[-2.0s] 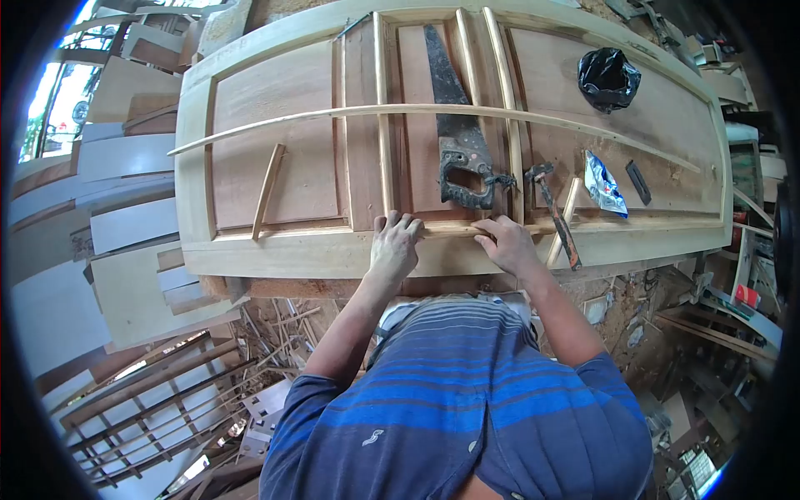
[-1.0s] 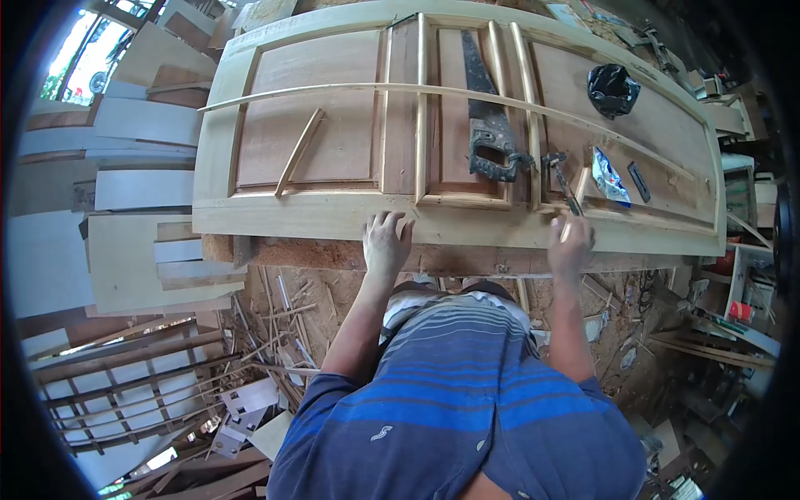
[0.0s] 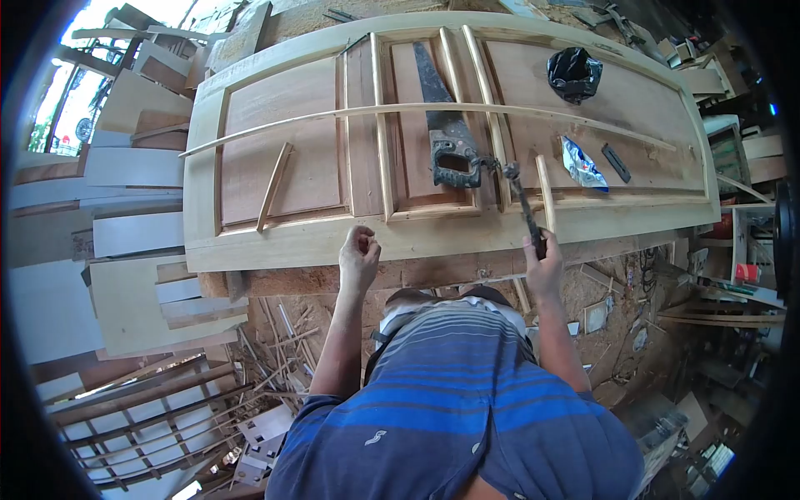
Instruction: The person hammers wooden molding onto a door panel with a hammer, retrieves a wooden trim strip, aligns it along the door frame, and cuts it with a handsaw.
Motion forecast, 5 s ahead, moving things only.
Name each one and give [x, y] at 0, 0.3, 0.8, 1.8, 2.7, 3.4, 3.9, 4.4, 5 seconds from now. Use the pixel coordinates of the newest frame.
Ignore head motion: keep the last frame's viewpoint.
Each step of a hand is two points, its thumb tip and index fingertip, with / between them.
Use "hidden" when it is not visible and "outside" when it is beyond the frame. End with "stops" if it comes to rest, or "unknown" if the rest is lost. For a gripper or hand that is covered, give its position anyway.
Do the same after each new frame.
claw hammer: [525, 206] [494, 213] [509, 225] [502, 230] [489, 232] [517, 231] [519, 231] [511, 237] [496, 235]
left hand: [373, 241]/[371, 236] [391, 228]/[390, 222] [450, 204]/[453, 197] [458, 214]/[460, 194] [455, 212]/[457, 196] [450, 217]/[453, 201] stops
right hand: [527, 238]/[536, 232] [501, 250]/[509, 241] [510, 256]/[516, 252] [507, 261]/[514, 252] [501, 265]/[507, 257] [521, 262]/[524, 255] [521, 260]/[528, 252] [517, 265]/[525, 256] [507, 267]/[510, 260]

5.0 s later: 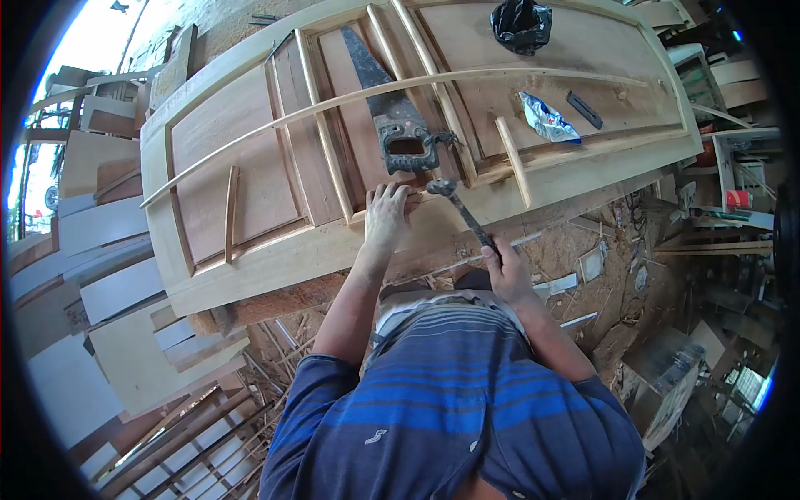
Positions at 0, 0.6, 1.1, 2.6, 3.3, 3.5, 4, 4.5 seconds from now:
claw hammer: [466, 215] [461, 208] [470, 212] [455, 215] [487, 222] [497, 218] [538, 211] [548, 170]
left hand: [408, 206]/[410, 190] [408, 211]/[408, 190] [408, 208]/[409, 190] [407, 209]/[410, 191] [368, 221]/[362, 211] [370, 220]/[363, 210] [369, 221]/[364, 210] [385, 217]/[375, 205]
right hand: [484, 249]/[486, 240] [478, 246]/[482, 241] [475, 249]/[480, 238] [472, 250]/[480, 237] [496, 260]/[503, 252] [502, 256]/[508, 249] [539, 244]/[547, 235] [565, 192]/[570, 176]

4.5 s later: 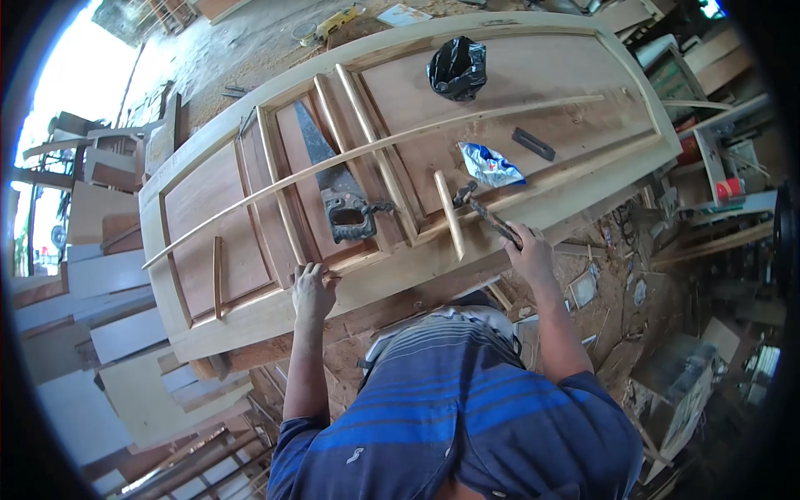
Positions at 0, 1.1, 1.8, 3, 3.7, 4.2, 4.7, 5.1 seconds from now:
claw hammer: [490, 217] [494, 217] [494, 217] [485, 208] [494, 211] [365, 275] [371, 272] [366, 280]
left hand: [336, 281]/[326, 271] [407, 248]/[400, 245] [406, 225]/[403, 225] [241, 118]/[239, 119] [236, 189]/[237, 183] [297, 278]/[294, 272] [307, 281]/[308, 275] [313, 283]/[310, 278]
right hand: [505, 239]/[510, 222] [463, 81]/[457, 77] [472, 82]/[469, 77] [486, 224]/[495, 203] [496, 226]/[506, 212] [380, 290]/[371, 270] [376, 294]/[381, 280] [371, 301]/[375, 288]

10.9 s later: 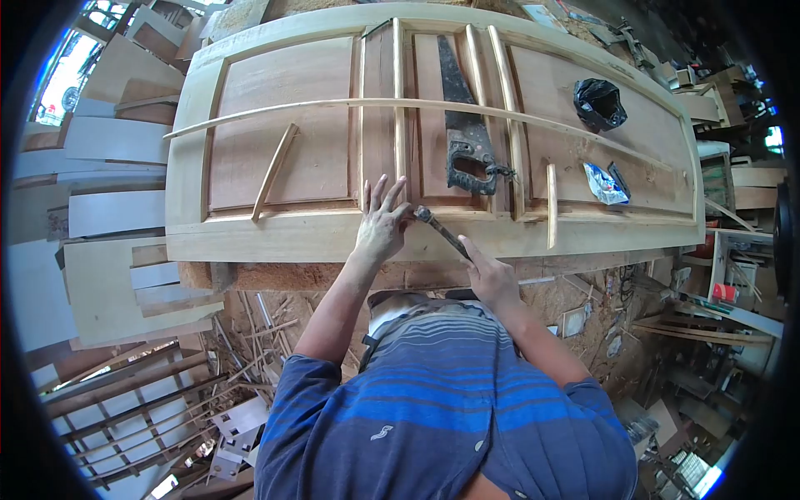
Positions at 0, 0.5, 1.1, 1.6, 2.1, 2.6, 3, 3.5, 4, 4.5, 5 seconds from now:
claw hammer: [446, 234] [447, 233] [492, 232] [570, 235] [578, 224] [578, 207] [568, 201] [570, 201] [570, 198] [524, 201] [508, 218]
left hand: [405, 224]/[409, 210] [404, 224]/[410, 210] [422, 228]/[422, 211] [450, 221]/[447, 209] [480, 218]/[478, 209] [498, 216]/[481, 209] [488, 215]/[471, 200] [439, 232]/[408, 214] [422, 230]/[404, 214] [327, 221]/[317, 208] [322, 220]/[313, 203]
right hand: [470, 262]/[468, 234] [467, 264]/[465, 235] [500, 266]/[507, 243] [566, 262]/[576, 246] [586, 251]/[589, 236] [593, 231]/[597, 215] [585, 226]/[590, 211] [585, 224]/[590, 212] [582, 225]/[588, 210] [518, 232]/[530, 218] [455, 130]/[457, 106]

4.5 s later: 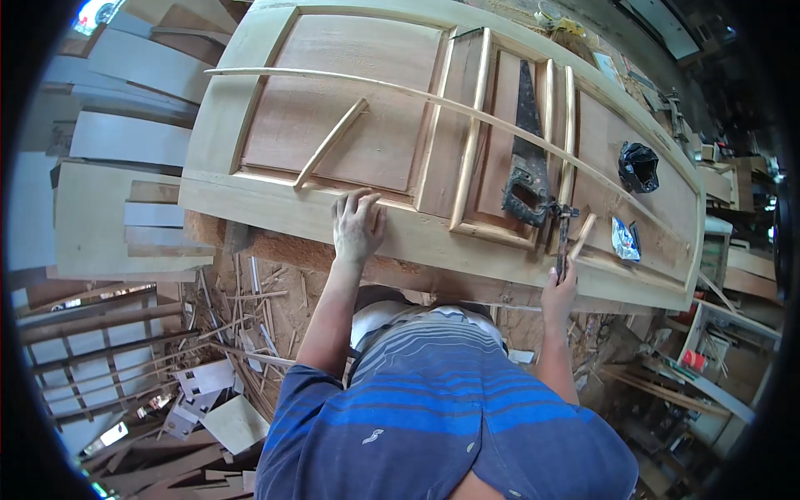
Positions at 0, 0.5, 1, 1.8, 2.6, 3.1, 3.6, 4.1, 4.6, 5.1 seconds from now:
claw hammer: [562, 240] [544, 250] [544, 250] [544, 250] [544, 250] [544, 250] [544, 250] [544, 250] [548, 239] [623, 273]
long thin wooden trim strip: [506, 126] [506, 126] [492, 124] [476, 207] [599, 326] [664, 360] [683, 324] [727, 309] stops
short wooden molding piece: [329, 142] [329, 142] [329, 142] [329, 142] [506, 288] [511, 267] [565, 267] [639, 287] [660, 252] [673, 290]
left hand: [383, 211]/[377, 196] [378, 210]/[374, 190] [378, 207]/[373, 191] [325, 187]/[311, 163] [474, 324]/[477, 317] [479, 298]/[480, 291] [537, 294]/[530, 284] [611, 307]/[601, 297] [546, 271]/[532, 260] [614, 306]/[610, 293]
right hand: [553, 267]/[566, 257] [524, 159]/[534, 138] [532, 150]/[536, 142] [484, 236]/[487, 232] [579, 345]/[574, 345] [645, 356]/[640, 359] [634, 324]/[636, 326] [644, 300]/[646, 300] [636, 253]/[643, 248] [610, 294]/[601, 288]

